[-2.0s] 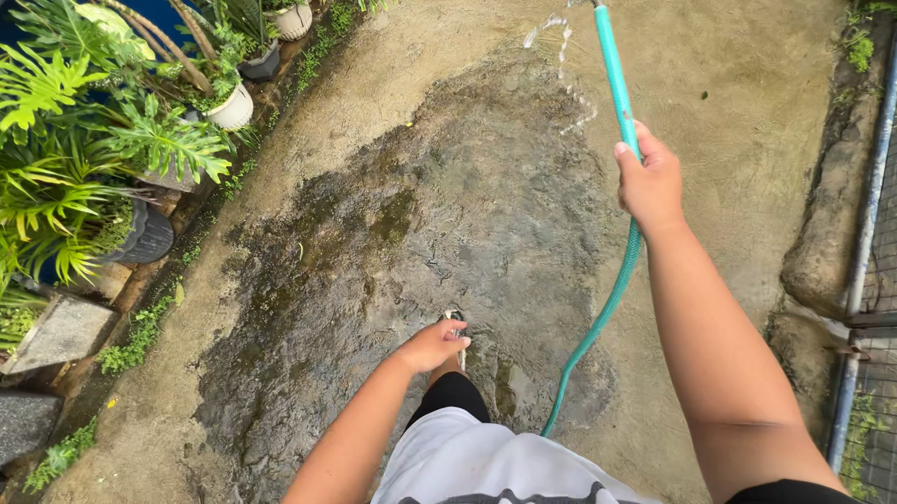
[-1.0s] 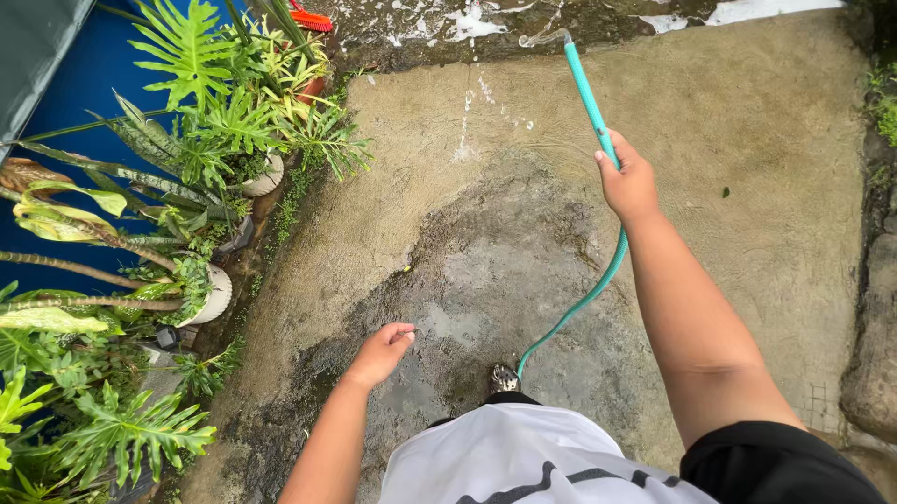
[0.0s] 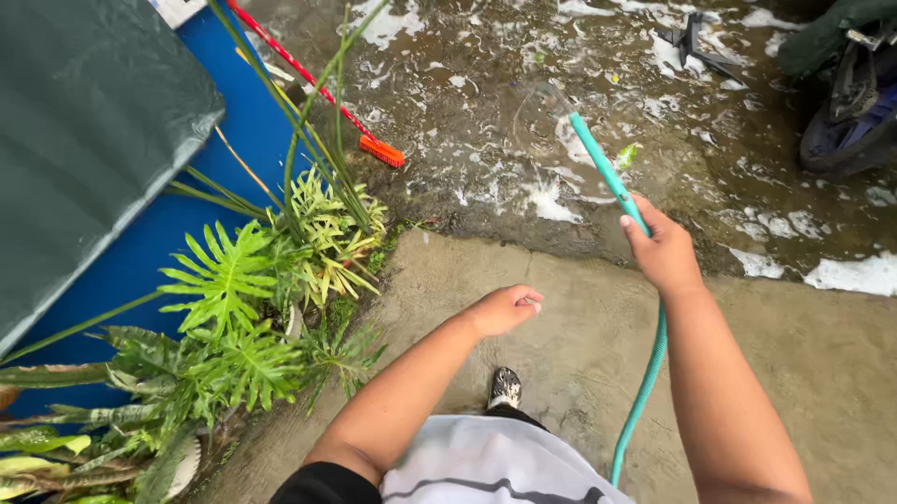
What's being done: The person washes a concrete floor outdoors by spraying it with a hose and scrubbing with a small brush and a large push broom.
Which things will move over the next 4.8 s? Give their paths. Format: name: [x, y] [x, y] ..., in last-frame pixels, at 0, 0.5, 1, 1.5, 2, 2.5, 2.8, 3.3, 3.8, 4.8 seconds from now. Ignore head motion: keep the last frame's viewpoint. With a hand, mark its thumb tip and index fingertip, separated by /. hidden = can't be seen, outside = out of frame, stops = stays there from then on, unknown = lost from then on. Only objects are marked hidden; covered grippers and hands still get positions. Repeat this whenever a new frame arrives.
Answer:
teal garden hose: [660, 339] [577, 211] [565, 150] [593, 134] [599, 109] [602, 113] [604, 114] [591, 112] [585, 111] [591, 119]
left hand: [539, 310]/[541, 300] [566, 176]/[573, 178] [569, 174]/[577, 187] [539, 105]/[545, 106] [510, 96]/[515, 97] [492, 102]/[498, 102] [495, 99]/[500, 98] [491, 97]/[497, 97] [486, 100]/[493, 98] [489, 93]/[495, 91]
right hand: [623, 220]/[630, 196] [539, 126]/[544, 106] [558, 44]/[539, 65] [545, 58]/[545, 76] [554, 51]/[556, 65] [566, 46]/[567, 62] [571, 44]/[571, 62] [555, 48]/[558, 59] [550, 47]/[553, 59] [554, 55]/[556, 68]

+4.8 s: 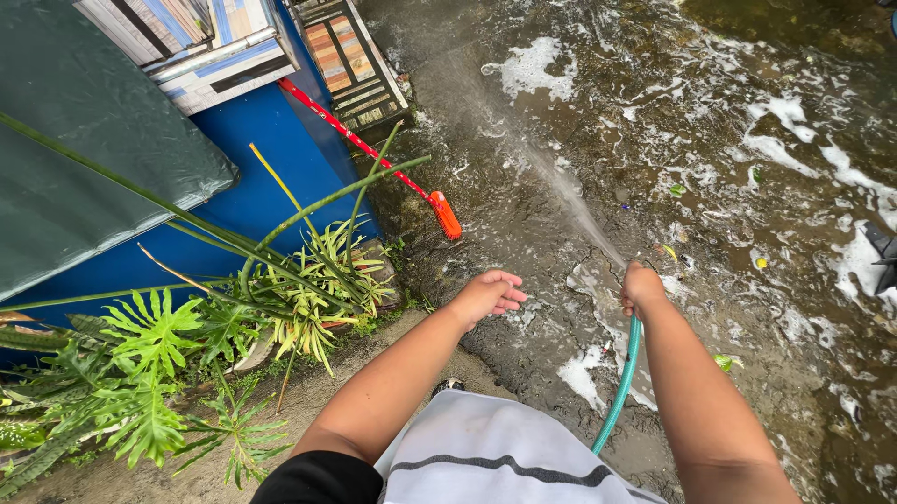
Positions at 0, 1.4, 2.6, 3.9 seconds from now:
teal garden hose: [629, 370] [639, 381] [682, 448] [702, 402]
left hand: [507, 286]/[520, 284] [499, 287]/[512, 284] [580, 306]/[594, 309] [611, 230]/[624, 235]
right hand: [634, 266]/[626, 283] [643, 282]/[638, 293] [792, 375]/[771, 379] [786, 317]/[764, 329]

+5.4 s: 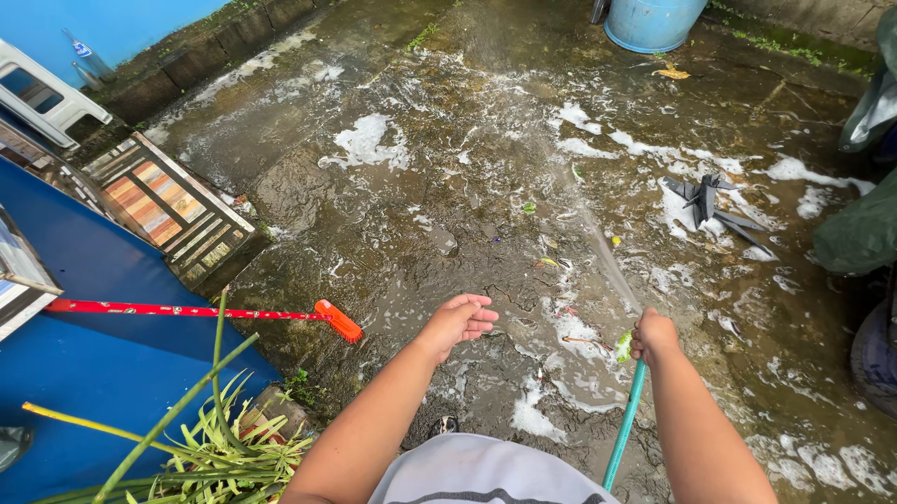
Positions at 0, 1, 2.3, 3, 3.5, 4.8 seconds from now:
teal garden hose: [629, 412] [617, 415] [600, 394] [605, 394] [611, 399] [617, 408]
left hand: [475, 306]/[489, 302] [472, 306]/[485, 302] [451, 308]/[465, 303] [451, 304]/[464, 299] [456, 303]/[469, 298] [461, 289]/[475, 283]
right hand: [645, 312]/[638, 324] [610, 311]/[606, 327] [600, 296]/[596, 311] [605, 299]/[601, 314] [622, 300]/[615, 312] [601, 306]/[599, 322]

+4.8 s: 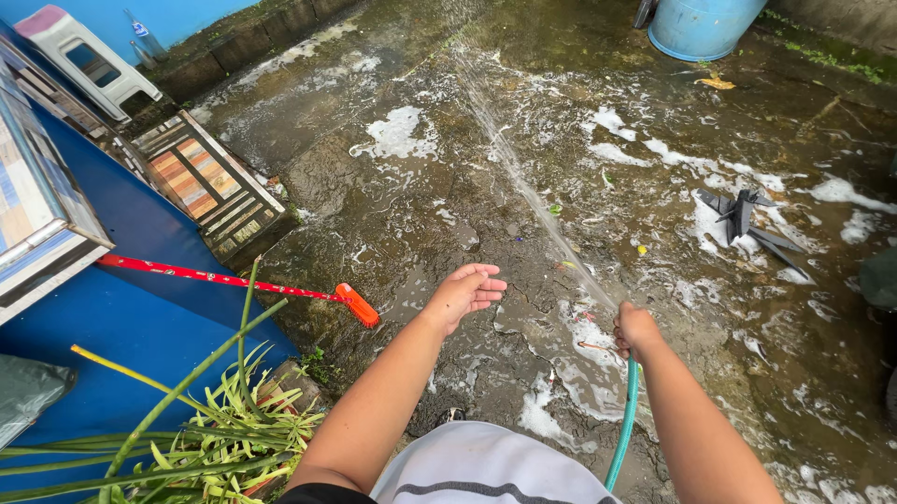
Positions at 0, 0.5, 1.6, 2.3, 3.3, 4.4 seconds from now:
teal garden hose: [629, 412] [586, 383] [569, 384] [511, 397] [547, 390] [592, 402]
red long-handled scrub broom with orange head: [221, 279] [221, 279] [221, 279] [227, 262] [349, 263] [420, 327]
left hand: [483, 275]/[497, 271] [399, 292]/[397, 287] [299, 285]/[297, 281] [184, 246]/[172, 268] [375, 244]/[363, 256] [418, 321]/[408, 329]
right hand: [622, 307]/[619, 323] [555, 293]/[557, 310] [551, 291]/[549, 307] [513, 299]/[506, 319] [548, 284]/[544, 308] [583, 295]/[580, 315]

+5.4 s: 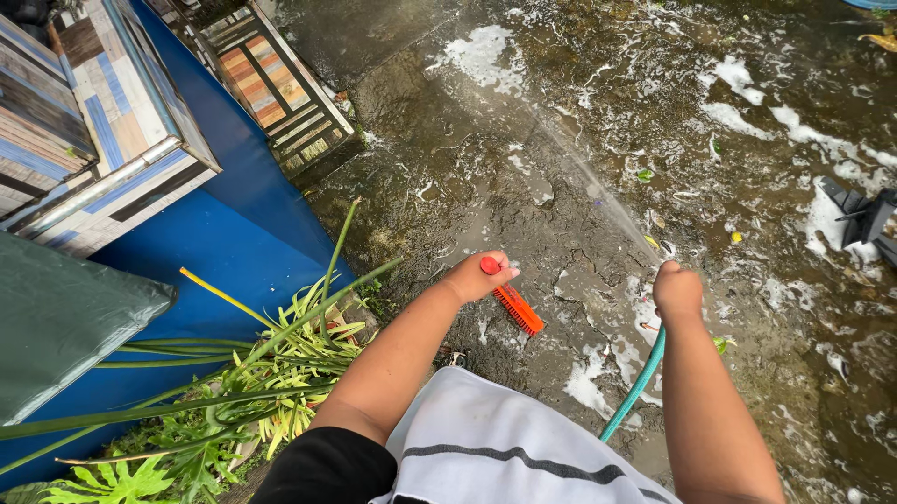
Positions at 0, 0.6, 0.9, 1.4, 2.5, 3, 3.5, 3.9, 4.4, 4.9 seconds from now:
teal garden hose: [643, 378] [660, 390] [667, 387] [677, 365] [670, 326] [660, 284] [652, 276] [650, 279] [656, 288] [672, 302]
left hand: [516, 274]/[501, 279] [523, 268]/[505, 275] [525, 269]/[508, 275] [513, 270]/[495, 276] [502, 274]/[488, 280] stops
right hand: [673, 264]/[660, 289] [691, 275]/[679, 295] [713, 268]/[697, 290] [725, 230]/[713, 256] [708, 133]/[707, 155] [701, 92]/[695, 118] [688, 79]/[683, 104] [680, 85]/[676, 109] [704, 89]/[696, 113] [735, 102]/[725, 126]

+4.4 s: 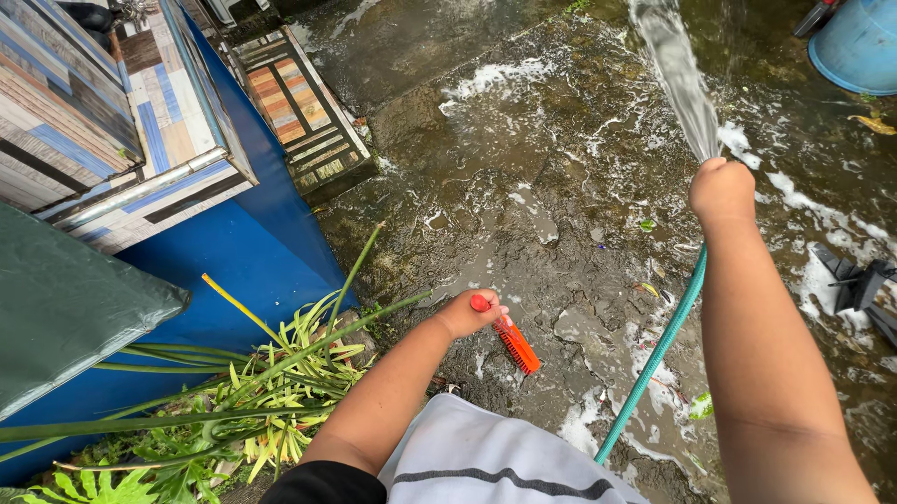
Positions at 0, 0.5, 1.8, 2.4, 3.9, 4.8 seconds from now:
teal garden hose: [663, 343] [678, 359] [631, 337] [615, 348] [556, 393] [519, 363]
red long-handled scrub broom with orange head: [500, 321] [505, 321] [467, 303] [434, 306] [409, 318] [381, 292]
left hand: [506, 312]/[491, 317] [510, 312]/[495, 317] [466, 274]/[453, 283] [445, 281]/[432, 292] [409, 309]/[397, 324] [365, 282]/[361, 295]
right hand: [719, 157]/[710, 178] [749, 173]/[737, 194] [615, 174]/[619, 193] [565, 199]/[576, 213] [493, 264]/[506, 272] [478, 244]/[488, 259]

